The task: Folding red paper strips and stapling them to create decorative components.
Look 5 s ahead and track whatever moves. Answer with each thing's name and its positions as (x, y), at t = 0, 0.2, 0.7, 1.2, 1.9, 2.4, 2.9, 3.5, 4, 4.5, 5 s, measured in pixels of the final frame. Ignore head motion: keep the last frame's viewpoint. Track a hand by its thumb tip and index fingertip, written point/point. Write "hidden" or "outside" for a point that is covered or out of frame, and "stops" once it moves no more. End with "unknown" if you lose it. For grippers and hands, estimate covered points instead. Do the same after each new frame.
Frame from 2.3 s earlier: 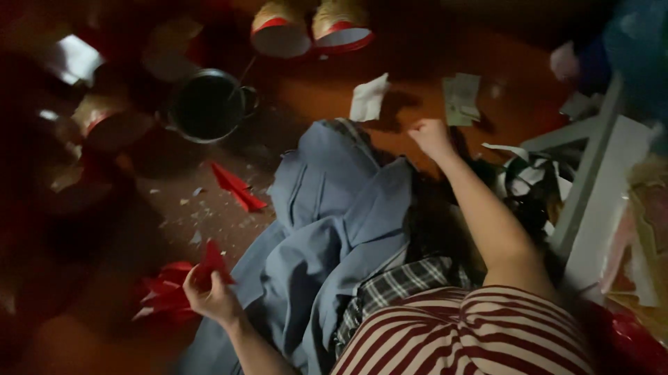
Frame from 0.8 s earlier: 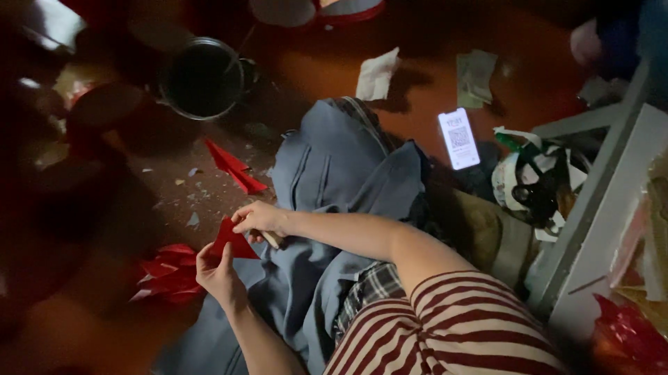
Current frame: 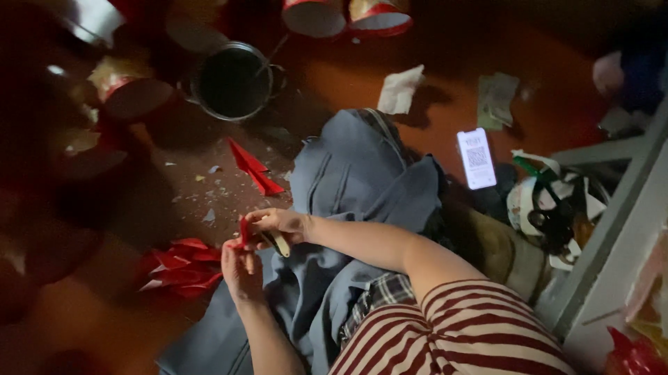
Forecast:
small cream stapler: (279, 243) (285, 242) hidden hidden (271, 218) (259, 233) (261, 233) (269, 182) (261, 235) (275, 243) (275, 252)
folded red paper piece: (245, 233) (252, 241) (263, 253) (250, 222) (240, 212) (258, 213) (263, 213) hidden hidden hidden hidden
folded red paper piece: hidden hidden hidden hidden hidden hidden hidden (261, 183) (238, 231) (237, 238) (242, 248)
left hand: (226, 244)/(236, 246) (240, 243)/(244, 243) (258, 246)/(253, 238) (249, 242)/(240, 237) (242, 223)/(248, 223) (259, 231)/(257, 229) (265, 238)/(251, 227) (231, 249)/(211, 244) (253, 236)/(249, 234) (234, 246)/(229, 242) (232, 249)/(235, 247)
right hand: (249, 228)/(246, 224) (252, 236)/(247, 235) (266, 254)/(260, 252) (257, 225)/(248, 216) (254, 210)/(258, 214) (256, 247)/(267, 235) (256, 238)/(266, 232) (266, 190)/(264, 174) (247, 241)/(248, 236) (240, 230)/(242, 223) (239, 243)/(238, 238)

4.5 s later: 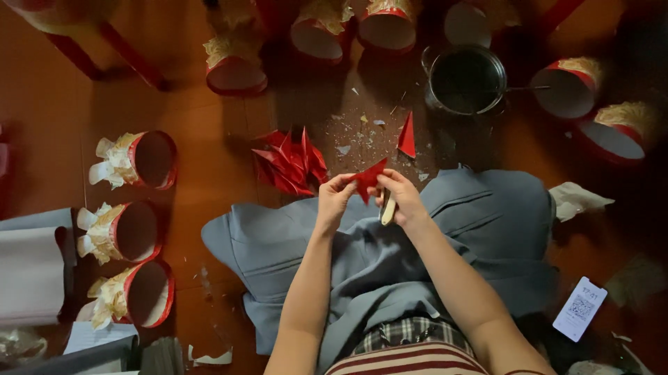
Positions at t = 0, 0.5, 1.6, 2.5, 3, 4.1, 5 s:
small cream stapler: (388, 209) (388, 215) (386, 185) (373, 184) (384, 154) (381, 204) (383, 212)
folded red paper piece: (367, 179) (366, 189) (372, 164) (387, 175) (301, 158) hidden hidden
folded red paper piece: (406, 136) (406, 136) (406, 136) (406, 136) (407, 136) (361, 178) (356, 187)
left hand: (362, 182)/(360, 176) (358, 183)/(360, 184) (361, 183)/(363, 185) (358, 181)/(360, 178) (295, 175)/(297, 170) (364, 181)/(357, 175) (360, 183)/(353, 174)
right hand: (376, 176)/(381, 173) (370, 183)/(372, 180) (365, 185)/(369, 168) (367, 185)/(374, 186) (374, 166)/(381, 149) (365, 177)/(366, 171) (358, 194)/(360, 188)

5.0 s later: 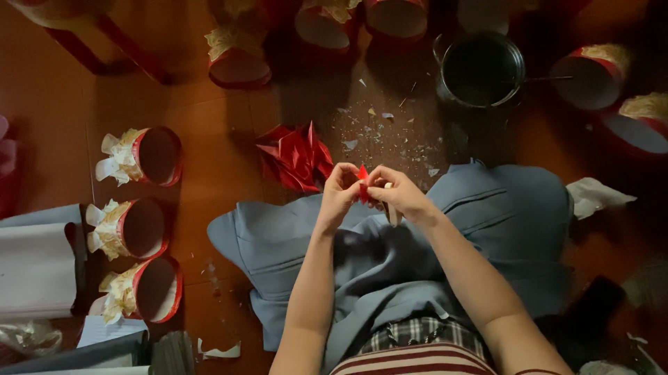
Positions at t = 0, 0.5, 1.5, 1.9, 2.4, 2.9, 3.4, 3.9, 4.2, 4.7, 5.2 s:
small cream stapler: (391, 211) (390, 175) (374, 183) (391, 172) (408, 161) (416, 165) stops
folded red paper piece: (363, 183) (380, 156) (386, 167) (375, 172) (281, 166) hidden hidden hidden hidden hidden hidden
bunch of red paper cones: hidden hidden hidden hidden hidden (259, 170) (342, 160) (348, 164) (337, 166) (344, 164) (333, 164)
left hand: (367, 181)/(360, 171) (372, 180)/(369, 169) (363, 172)/(365, 172) (381, 180)/(378, 170) (285, 165)/(293, 161) (266, 172)/(268, 174) (347, 163)/(350, 163) (350, 166)/(355, 168) (338, 161)/(346, 162) (342, 161)/(349, 167) (341, 159)/(341, 156)
right hand: (365, 192)/(367, 186) (372, 177)/(374, 164) (369, 189)/(376, 185) (370, 193)/(369, 183) (404, 166)/(413, 153) (316, 189)/(308, 182) (372, 170)/(371, 165) (354, 188)/(348, 184) (370, 154)/(375, 146) (343, 187)/(339, 187) (361, 171)/(362, 169)

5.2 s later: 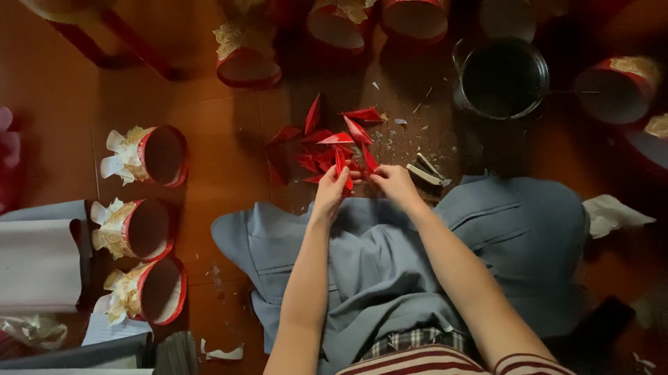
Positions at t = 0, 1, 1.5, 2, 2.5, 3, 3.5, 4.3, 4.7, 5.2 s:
bunch of red paper cones: (341, 170) (324, 175) (339, 166) (340, 179) (342, 175) (264, 142) (250, 169) (339, 158) (361, 178) (354, 188)
red paper cone: (363, 115) (363, 115) (363, 115) (383, 111) hidden hidden hidden hidden hidden hidden
left hand: (349, 165)/(350, 161) (324, 164)/(330, 164) (344, 164)/(350, 171) (341, 163)/(350, 162) (343, 164)/(353, 167) (243, 126)/(254, 119) (260, 170)/(254, 173) (344, 172)/(337, 166) (379, 171)/(373, 182) (365, 182)/(370, 186)
right hand: (369, 177)/(370, 174) (360, 150)/(360, 154) (343, 183)/(342, 171) (381, 132)/(387, 128) (341, 189)/(347, 202) outside (309, 164)/(306, 161) (359, 153)/(360, 148) (389, 159)/(389, 162) (356, 210)/(354, 217)

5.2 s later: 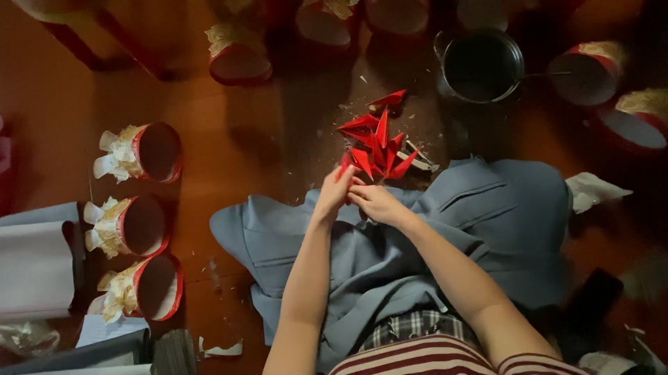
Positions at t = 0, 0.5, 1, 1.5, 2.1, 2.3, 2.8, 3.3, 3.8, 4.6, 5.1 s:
bunch of red paper cones: (344, 172) (336, 177) (352, 180) (333, 171) (340, 174) (340, 178) (359, 168) (343, 175) (352, 174) (343, 176) (346, 170)
red paper cone: (403, 166) (403, 166) (403, 166) (403, 166) (403, 166) (403, 169) (369, 158) hidden hidden hidden hidden
left hand: (355, 166)/(360, 171) (333, 159)/(344, 160) (345, 161)/(362, 172) (336, 161)/(342, 165) (343, 165)/(347, 167) (338, 161)/(347, 164) (361, 167)/(365, 171) (340, 159)/(349, 161) (347, 160)/(357, 167) (339, 155)/(352, 158) (348, 160)/(357, 166)
right hand: (347, 193)/(345, 200) (361, 166)/(363, 164) (360, 165)/(357, 157) (370, 178)/(371, 172) (351, 187)/(346, 187) (408, 167)/(412, 167) (364, 177)/(361, 176) (373, 170)/(372, 160) (365, 183)/(353, 179) (390, 158)/(394, 152) (350, 174)/(347, 175)

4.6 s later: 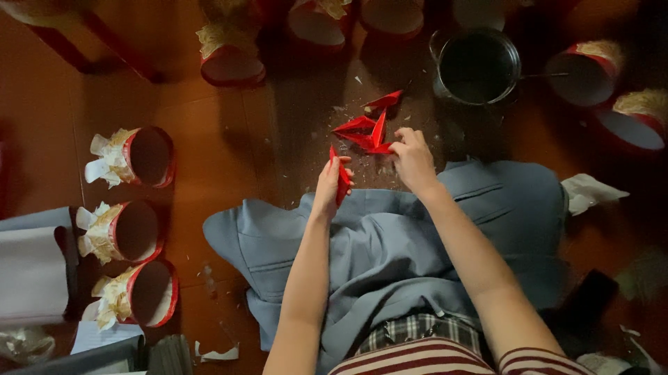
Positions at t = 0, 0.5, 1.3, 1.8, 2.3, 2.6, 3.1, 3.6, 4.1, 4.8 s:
bunch of red paper cones: (340, 178) (344, 171) (339, 177) (339, 178) (345, 179) (341, 173) (333, 173) (334, 165) (327, 170) (334, 164)
red paper cone: (378, 128) (378, 128) (381, 124) (397, 125) (354, 160) hidden hidden hidden hidden hidden
left hand: (336, 157)/(349, 159) (345, 162)/(355, 167) (333, 158)/(346, 162) (335, 159)/(346, 162) (339, 158)/(354, 164) (348, 157)/(356, 160) (328, 155)/(338, 156) (335, 159)/(344, 165) (329, 154)/(334, 156) (332, 156)/(341, 163)
right hand: (388, 158)/(392, 153) (348, 176)/(344, 177) (382, 147)/(378, 137) (395, 150)/(395, 143) (363, 168)/(356, 160) (351, 189)/(339, 188) (362, 152)/(361, 149) (339, 163)/(338, 167) (364, 125)/(353, 113) (337, 172)/(342, 183)

